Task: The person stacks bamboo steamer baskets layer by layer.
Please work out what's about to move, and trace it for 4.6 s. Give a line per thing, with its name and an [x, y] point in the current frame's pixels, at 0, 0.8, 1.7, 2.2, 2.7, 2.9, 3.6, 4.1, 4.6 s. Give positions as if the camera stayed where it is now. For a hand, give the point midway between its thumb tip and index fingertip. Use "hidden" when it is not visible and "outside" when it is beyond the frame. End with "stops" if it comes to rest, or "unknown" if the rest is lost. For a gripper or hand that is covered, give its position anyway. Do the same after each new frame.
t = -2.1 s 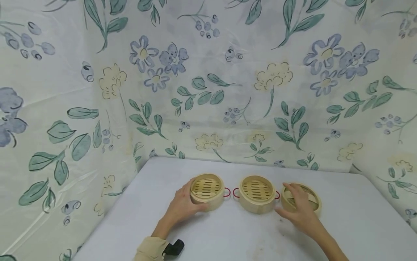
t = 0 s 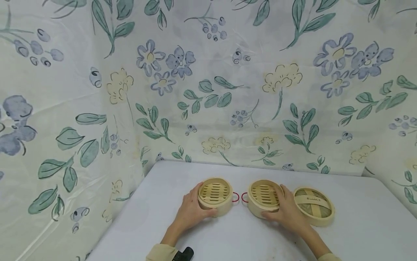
bamboo steamer basket with red handles: [265, 198] [251, 182] [221, 183] [213, 186] stops
right hand: [256, 196] [245, 181] [215, 180] [207, 182] [206, 184] [206, 185] [234, 187] [269, 187] [282, 190]

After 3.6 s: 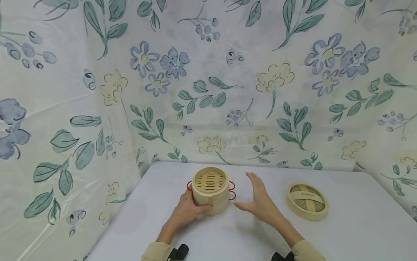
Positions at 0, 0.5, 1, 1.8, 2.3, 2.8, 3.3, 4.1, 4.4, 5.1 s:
woven bamboo steamer lid: [308, 200] [308, 200] [308, 200] [308, 200] [307, 200] [306, 199] [304, 198] [296, 191] [283, 183] [253, 169]
right hand: [230, 186] [264, 185] [277, 187] [289, 194] [291, 198] [290, 198] [289, 196] [280, 187] [268, 179] [238, 167]

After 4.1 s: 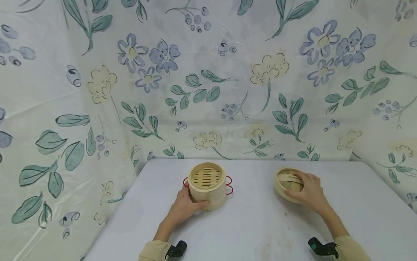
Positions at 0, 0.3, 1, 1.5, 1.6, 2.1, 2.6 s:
woven bamboo steamer lid: [292, 184] [279, 177] [249, 164] [225, 160] [219, 162] [207, 171] [205, 173]
right hand: [277, 181] [264, 173] [234, 162] [210, 158] [205, 159] [192, 168] [190, 171]

